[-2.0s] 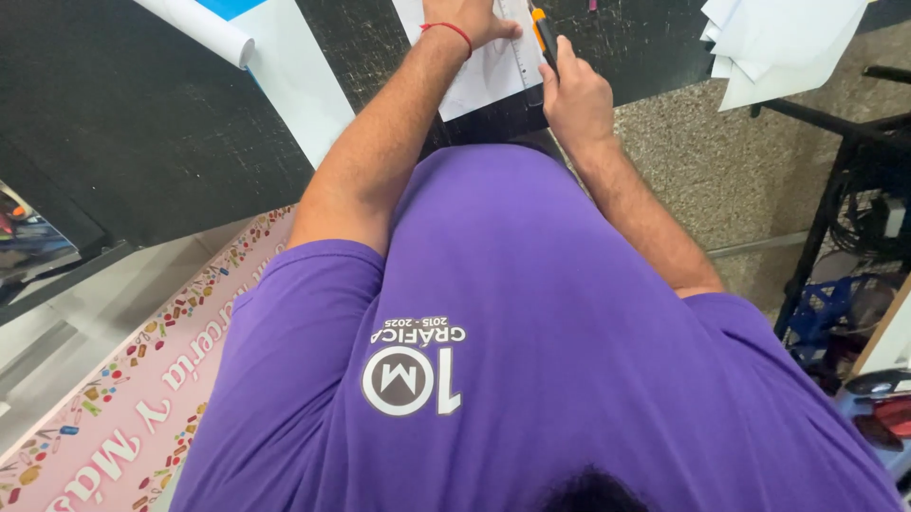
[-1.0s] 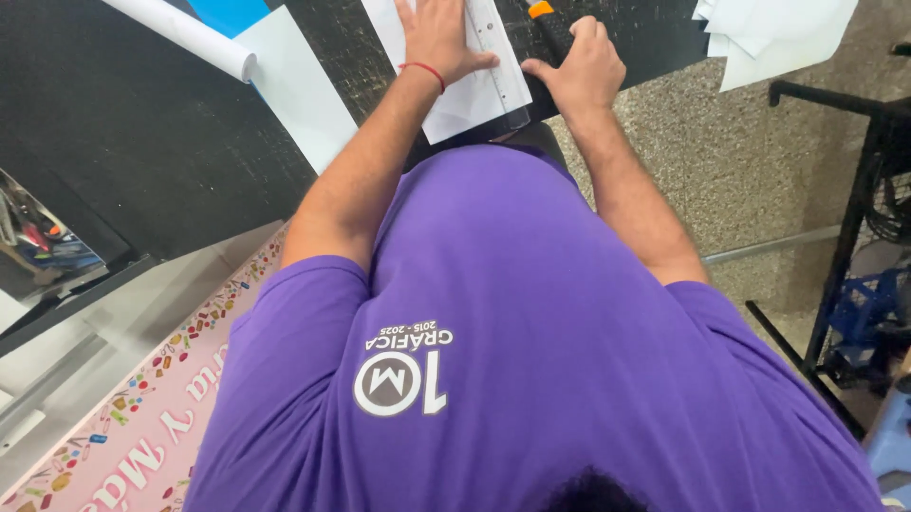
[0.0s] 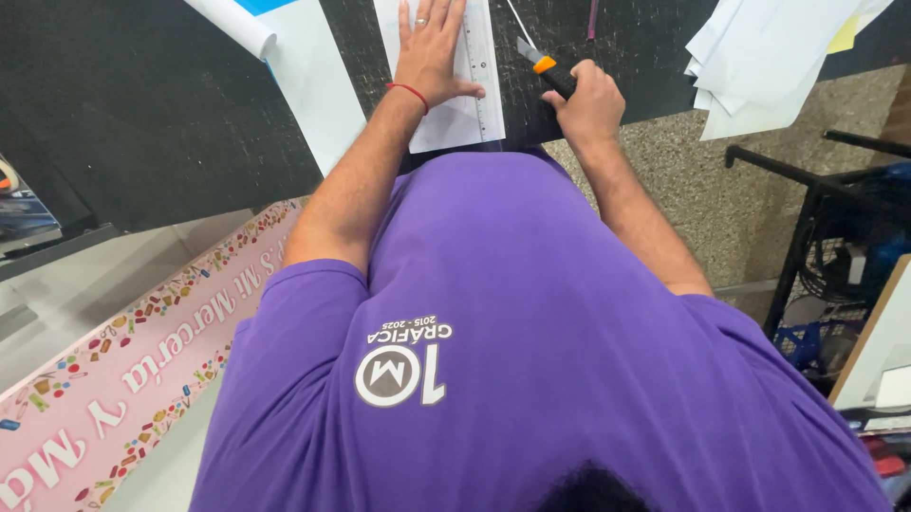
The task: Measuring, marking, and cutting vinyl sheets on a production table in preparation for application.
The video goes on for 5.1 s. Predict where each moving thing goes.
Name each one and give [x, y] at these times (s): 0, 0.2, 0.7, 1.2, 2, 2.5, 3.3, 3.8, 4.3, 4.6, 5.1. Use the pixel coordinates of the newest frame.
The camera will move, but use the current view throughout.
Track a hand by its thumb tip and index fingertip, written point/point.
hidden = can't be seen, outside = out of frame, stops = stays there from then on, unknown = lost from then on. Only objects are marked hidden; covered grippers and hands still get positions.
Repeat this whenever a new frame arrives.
black and orange utility knife: [555, 77] [559, 81] [643, 75] [668, 8] stops
clear plastic ruler: [483, 68] [479, 66] [479, 66] [479, 66] [440, 51] [521, 13] outside outside [550, 18] [511, 30] [469, 39]
wide white vinyl sheet: [444, 78] [442, 70] [425, 69] [429, 83] [432, 75] [432, 75] [436, 55] [428, 52] [436, 56] stops
thin white offcut strip: [521, 24] [519, 18] [618, 37] [603, 40] stops
left hand: [483, 99]/outside [455, 105]/[418, 15] [427, 108]/[390, 22] [379, 103]/[378, 85] [412, 102]/[395, 79] [436, 51]/[445, 45] [431, 134]/[414, 66] [434, 103]/[400, 44] unknown
right hand: [545, 97]/[576, 85] [565, 102]/[577, 85] [639, 94]/[649, 86] [497, 100]/[524, 72] [522, 93]/[504, 77] [476, 60]/[476, 29] outside outside [591, 34]/[599, 9] [539, 53]/[550, 32] [502, 61]/[504, 50]

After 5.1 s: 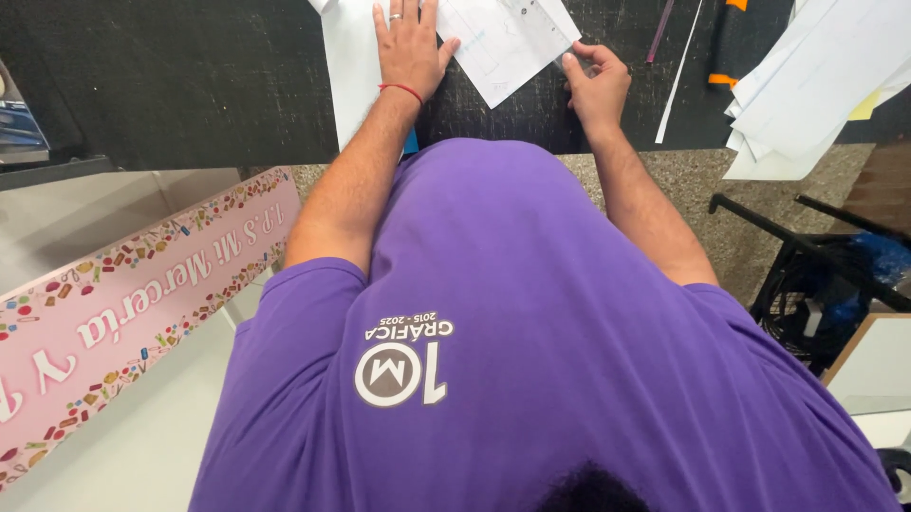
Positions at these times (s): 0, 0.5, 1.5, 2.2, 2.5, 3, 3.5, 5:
clear plastic ruler: [538, 28] [533, 28] [533, 32] [496, 53] [475, 43] [477, 50] [479, 53] [496, 66]
pink pen: [660, 30] [660, 30] [667, 9] [555, 13] [538, 15] [537, 27] [542, 26] [568, 79]
wide white vinyl sheet: [504, 40] [503, 39] [501, 23] [483, 41] [484, 50] stops
left hand: [458, 40]/outside [458, 42]/outside [505, 51]/outside [496, 89]/[500, 50] [506, 94]/[478, 72] [509, 95]/[479, 72] [507, 98]/[481, 73] [500, 102]/[480, 70]
right hand: [566, 57]/[569, 47] [558, 60]/[562, 55] [646, 22]/[673, 9] [536, 13]/outside [518, 30]/[511, 24] [524, 41]/[512, 36] [528, 38]/[517, 36] [546, 91]/[541, 88]

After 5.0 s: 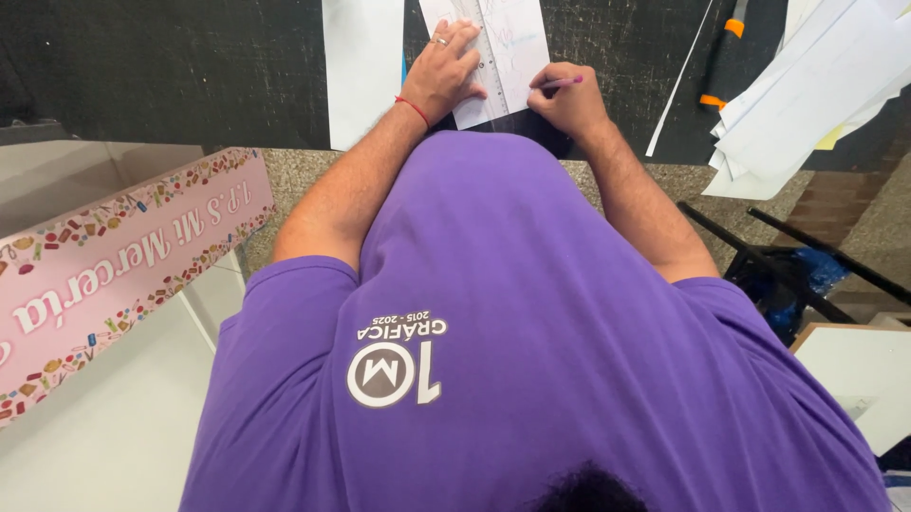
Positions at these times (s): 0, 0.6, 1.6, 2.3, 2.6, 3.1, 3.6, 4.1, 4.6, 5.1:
clear plastic ruler: [485, 60] [482, 60] [474, 87] [512, 93] [498, 86] [488, 76] [592, 60] [588, 42] [601, 16] [599, 18]
pink pen: [558, 82] [565, 81] [558, 86] [832, 191] [772, 156] [533, 89] [637, 114] [617, 115] [632, 68] [628, 70]
wide white vinyl sheet: [490, 54] [490, 54] [530, 27] [842, 163] [782, 133] [803, 102] stops
white sheet with clipped corner: [363, 71] [363, 71] [363, 71] [363, 71] [363, 71] [379, 68] [459, 19] [509, 22] [515, 29] [517, 32]
left hand: [487, 98]/[470, 62] [485, 98]/[468, 63] [493, 113]/[491, 73] [515, 93]/[531, 91] [455, 98]/[462, 64] [360, 145]/[379, 120] [398, 68]/[385, 41] [466, 75]/[462, 76] [465, 91]/[455, 96] [467, 92]/[461, 100]
right hand: [535, 91]/[530, 88] [543, 84]/[538, 82] [540, 86]/[573, 62] [864, 190]/[852, 188] [784, 140]/[803, 145] [512, 129]/[534, 102] [634, 111]/[634, 92] [593, 95]/[609, 88] [620, 47]/[629, 42] [620, 45]/[624, 44]

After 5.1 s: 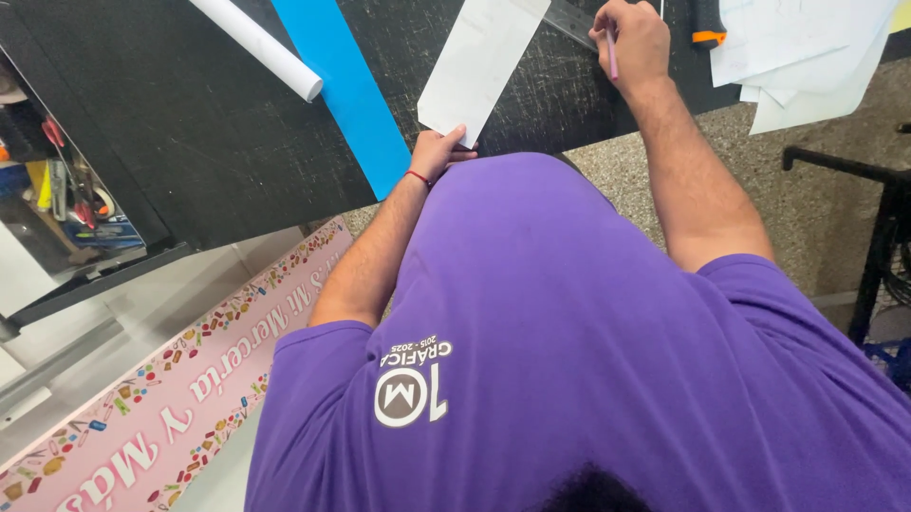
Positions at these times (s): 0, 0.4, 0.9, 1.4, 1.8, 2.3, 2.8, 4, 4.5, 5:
clear plastic ruler: [561, 16] [570, 20] [525, 66] [533, 71] [537, 70] [545, 69] [540, 69] [525, 77] [598, 24] [604, 22]
pink pen: [611, 48] [631, 43] [590, 51] [678, 31] [536, 69] [493, 81] [499, 73] [585, 75] [652, 138] [624, 87]
white sheet with clipped corner: [481, 61] [489, 58] [498, 62] [497, 63] [497, 63] [497, 63] [497, 63] [497, 63] [490, 110] [550, 55]
left hand: [465, 126]/[466, 134] [463, 134]/[466, 132] [440, 108]/[416, 77] [451, 122]/[465, 97] [455, 124]/[468, 98] [465, 133]/[471, 98] [465, 137]/[471, 99] [453, 151]/[452, 115] [454, 173]/[454, 166] [560, 151]/[568, 142]
right hand: [595, 29]/[597, 27] [602, 27]/[604, 24] [551, 53]/[560, 45] outside/[624, 27] [513, 71]/[509, 64] [472, 81]/[473, 80] [480, 75]/[478, 73] [553, 94]/[562, 66] [637, 109]/[637, 106] [569, 98]/[598, 74]

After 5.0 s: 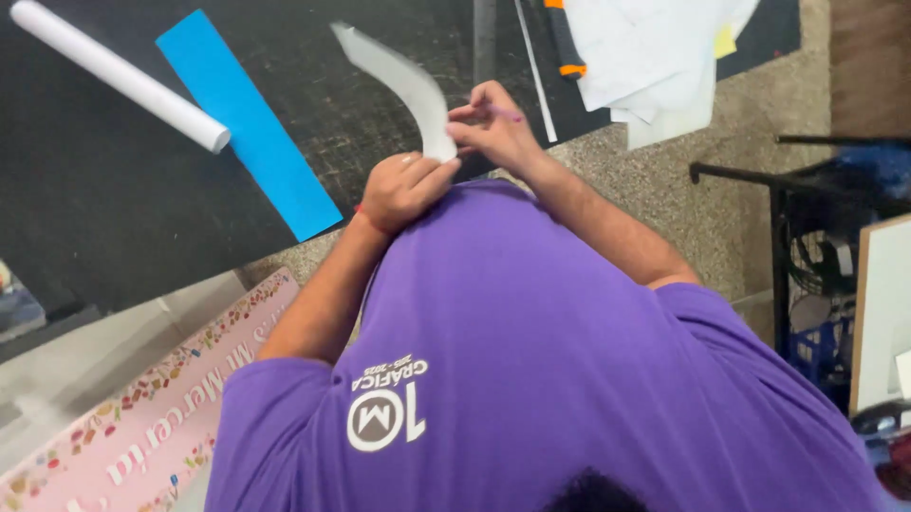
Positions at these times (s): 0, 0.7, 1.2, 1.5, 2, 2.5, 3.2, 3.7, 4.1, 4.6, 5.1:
clear plastic ruler: [484, 40] [484, 40] [484, 40] [484, 40] [484, 40] [484, 40] [437, 46] [409, 57] [394, 41] [398, 40] [386, 51]
pink pen: [501, 112] [546, 113] [575, 113] [591, 113] [589, 79] [525, 68] [504, 69] [477, 69] [452, 64] [449, 63] [432, 93]
white sheet with clipped corner: [406, 82] [437, 95] [541, 45] [611, 11] [590, 49] [616, 32] stops
blue vinyl strip with white backing: [249, 125] [285, 173] [332, 107] [371, 107] [365, 117] [380, 113] [343, 100] [336, 113] [336, 110] [338, 110] [352, 109]
left hand: [445, 172]/[451, 163] [336, 218]/[337, 201] [279, 162]/[262, 148] [321, 179]/[307, 160] [278, 180]/[273, 147] [384, 113]/[333, 84] [322, 114]/[338, 86] [347, 183]/[324, 107] [346, 183]/[322, 106] [348, 182]/[323, 106] [390, 122]/[338, 82]
right hand: [454, 125]/[477, 103] [485, 166]/[472, 144] unknown

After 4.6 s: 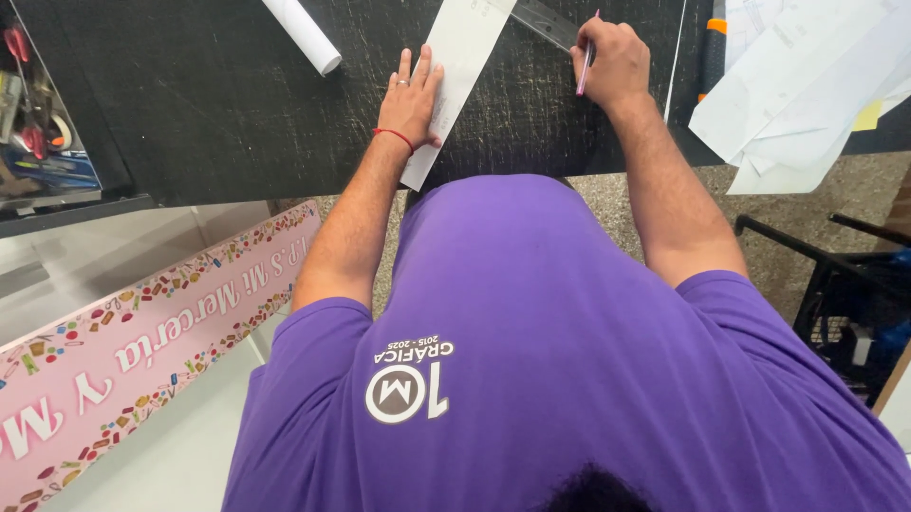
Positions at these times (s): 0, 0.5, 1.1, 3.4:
clear plastic ruler: [541, 20] [535, 31] [517, 70] [509, 55]
pink pen: [587, 60] [572, 89] [599, 93] hidden
blue vinyl strip with white backing: [457, 74] [473, 77] [522, 84] [530, 55]
left hand: [438, 149]/[439, 65] [502, 101]/[464, 45] [505, 97]/[483, 53] [522, 94]/[503, 70]
right hand: [577, 50]/[583, 46] [558, 102]/[559, 68] [569, 81]/[568, 73] unknown

